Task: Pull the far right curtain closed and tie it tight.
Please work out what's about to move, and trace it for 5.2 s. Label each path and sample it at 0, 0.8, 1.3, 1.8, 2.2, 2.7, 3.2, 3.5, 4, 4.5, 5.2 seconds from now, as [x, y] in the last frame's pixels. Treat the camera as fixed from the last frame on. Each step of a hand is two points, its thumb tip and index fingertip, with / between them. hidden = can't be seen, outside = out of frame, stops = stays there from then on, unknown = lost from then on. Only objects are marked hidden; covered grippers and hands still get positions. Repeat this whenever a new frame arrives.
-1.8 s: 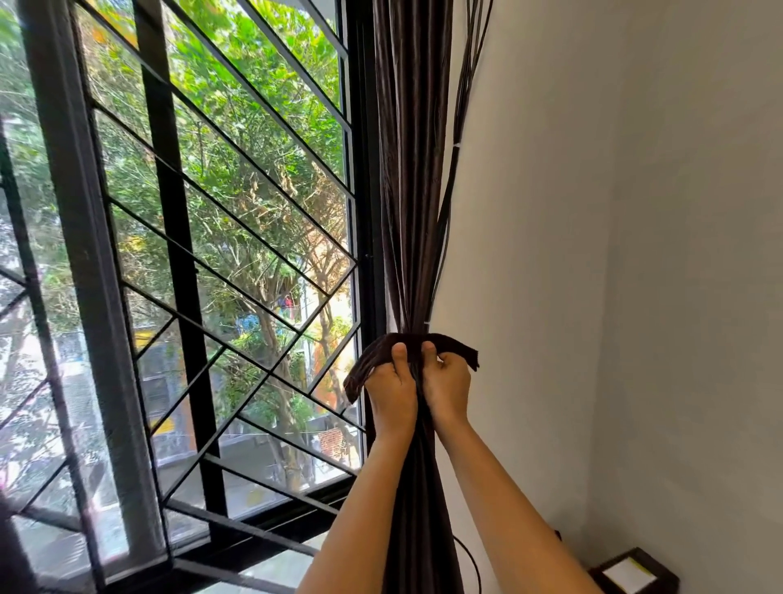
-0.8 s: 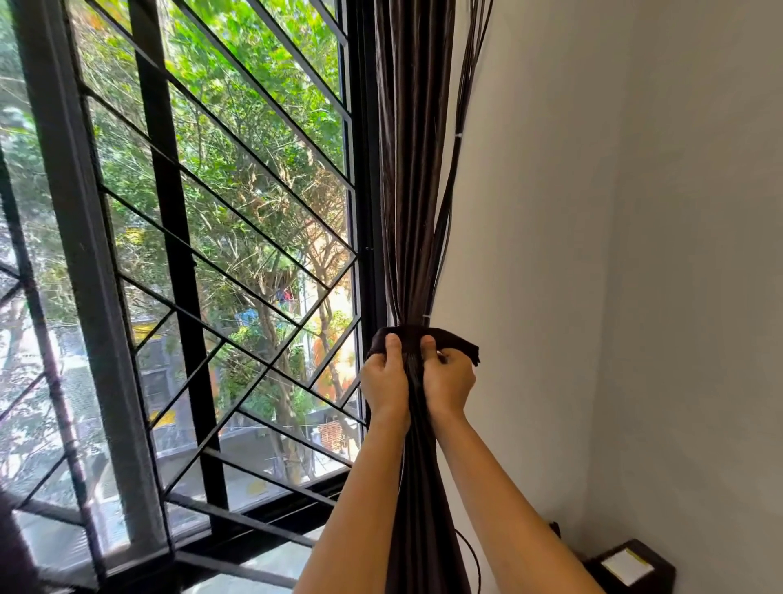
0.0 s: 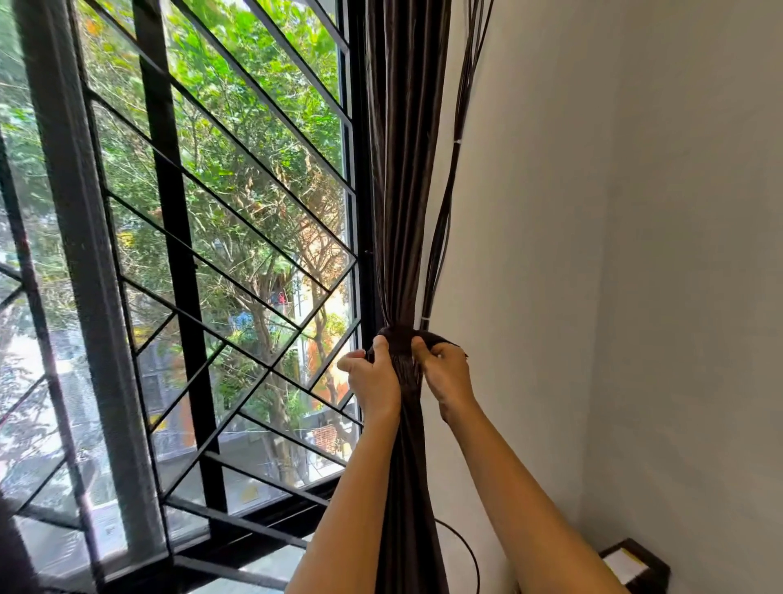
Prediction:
dark brown fabric tieback: [401, 339] [409, 337] [417, 340] [421, 333] [405, 354] [400, 353] [397, 348] [396, 350] [408, 338] [396, 343] [411, 340]
left hand: [374, 337]/[367, 354] [372, 335]/[394, 354] [412, 364]/[400, 351] [403, 344]/[402, 360] [397, 335]/[394, 352] [397, 342]/[385, 333] [395, 358]/[385, 356] [390, 365]/[384, 361] [405, 334]/[410, 322] [390, 325]/[390, 322] [407, 280]/[409, 282]
right hand: [417, 337]/[412, 362] [410, 330]/[416, 345] [421, 324]/[426, 350] [423, 329]/[426, 328] [400, 373]/[396, 372] [392, 355]/[387, 367] [394, 336]/[390, 346] [399, 345]/[385, 344] [405, 341]/[388, 335] [378, 360]/[381, 349] [408, 368]/[419, 357]

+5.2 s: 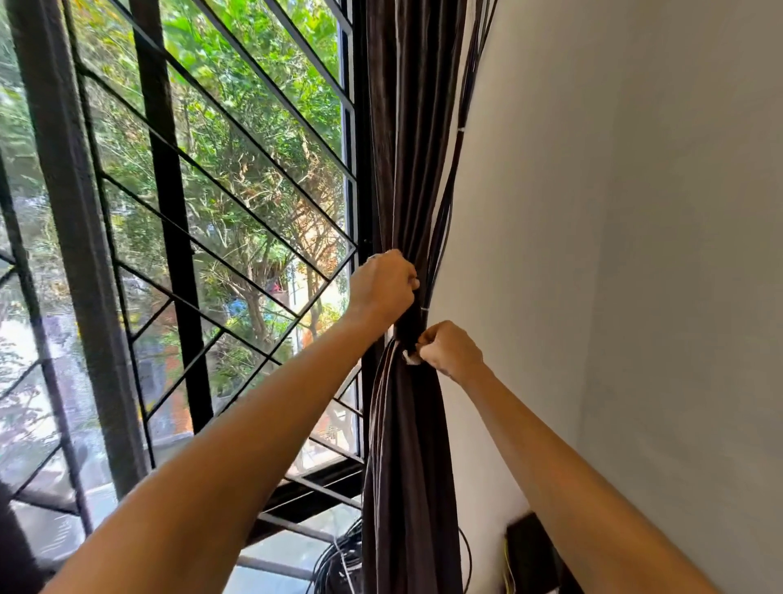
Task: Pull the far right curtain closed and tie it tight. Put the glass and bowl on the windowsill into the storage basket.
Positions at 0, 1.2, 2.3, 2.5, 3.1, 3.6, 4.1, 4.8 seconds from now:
dark brown curtain: [410, 288] [402, 589] stops
left hand: [411, 271]/[412, 272] [356, 354]/[341, 330] outside outside outside outside outside outside
right hand: [408, 358]/[420, 348] [396, 414]/[410, 406] outside outside outside outside outside outside

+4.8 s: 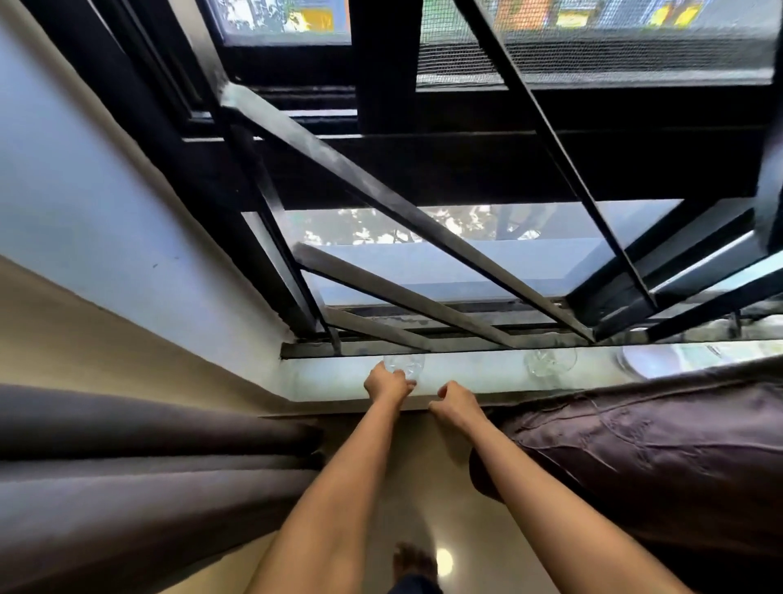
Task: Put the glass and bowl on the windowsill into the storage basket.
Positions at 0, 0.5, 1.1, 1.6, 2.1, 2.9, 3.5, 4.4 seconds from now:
clear patterned glass: [404, 365] [405, 436] outside outside outside outside hidden hidden
left hand: [399, 374]/[386, 366] [392, 452]/[397, 438] outside outside outside outside outside outside
right hand: [434, 404]/[442, 395] [453, 466]/[458, 459] outside outside outside outside outside outside

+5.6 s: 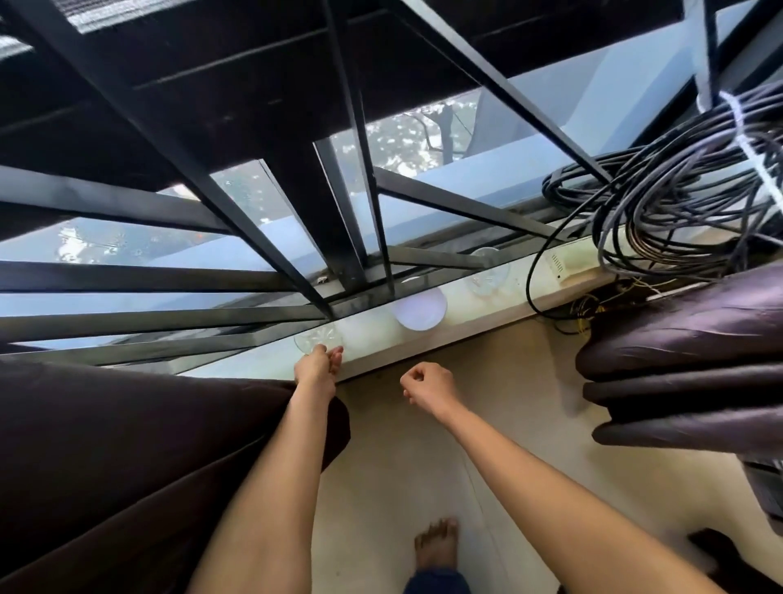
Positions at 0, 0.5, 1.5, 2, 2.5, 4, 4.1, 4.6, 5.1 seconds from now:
clear patterned glass: [317, 339] [430, 387] outside hidden outside hidden hidden hidden hidden
left hand: [325, 349]/[330, 353] [414, 398]/[423, 404] outside outside outside outside [708, 546]/[730, 571] [456, 381]/[467, 401] [408, 321]/[416, 342]
right hand: [406, 379]/[402, 386] [466, 413]/[467, 425] outside outside outside outside [751, 537]/[756, 546] [514, 382]/[516, 386] [469, 376]/[471, 381]

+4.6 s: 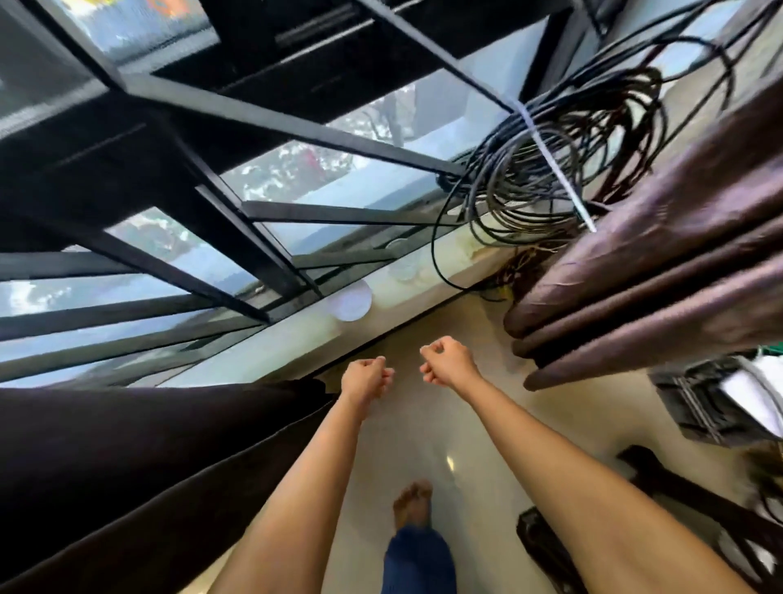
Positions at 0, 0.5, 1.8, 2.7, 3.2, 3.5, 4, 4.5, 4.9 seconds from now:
small white bowl: [350, 300] [350, 301] [552, 417] outside outside outside stops
left hand: [381, 358]/[391, 373] [341, 314]/[352, 331] [515, 433]/[510, 430] outside outside outside outside outside [562, 464]/[569, 473]
right hand: [425, 350]/[428, 353] [398, 352]/[401, 356] [597, 420]/[576, 431] outside outside outside outside outside [686, 484]/[637, 513]

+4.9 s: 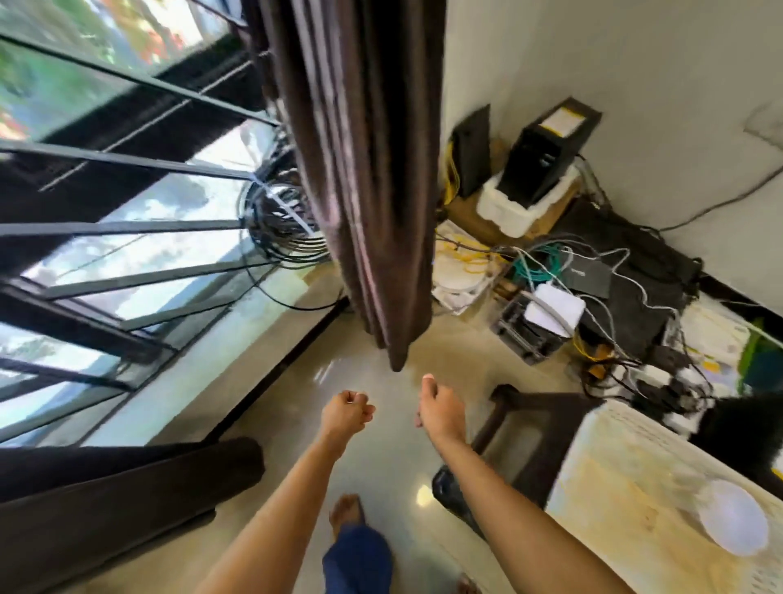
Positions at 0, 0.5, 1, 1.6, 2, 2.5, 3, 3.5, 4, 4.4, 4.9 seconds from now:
clear patterned glass: hidden [247, 302] [247, 302] [254, 324] [285, 359] [432, 402] [611, 468] [612, 502] [611, 510] [611, 510] hidden
left hand: [361, 398]/[369, 402] [258, 348]/[269, 355] [245, 309]/[242, 320] [249, 336]/[253, 334] [279, 369]/[289, 369] [423, 415]/[430, 407] [606, 475]/[599, 473] [586, 484]/[560, 476] [558, 480]/[545, 483] [456, 435]/[468, 443] [220, 357]/[248, 369]
right hand: [428, 375]/[415, 409] [302, 336]/[298, 359] [286, 334]/[284, 353] [295, 344]/[295, 365] [317, 364]/[316, 384] [439, 403]/[451, 417] [620, 480]/[609, 481] [629, 524]/[614, 523] [645, 530]/[665, 538] [528, 443]/[525, 450] [337, 328]/[322, 319]

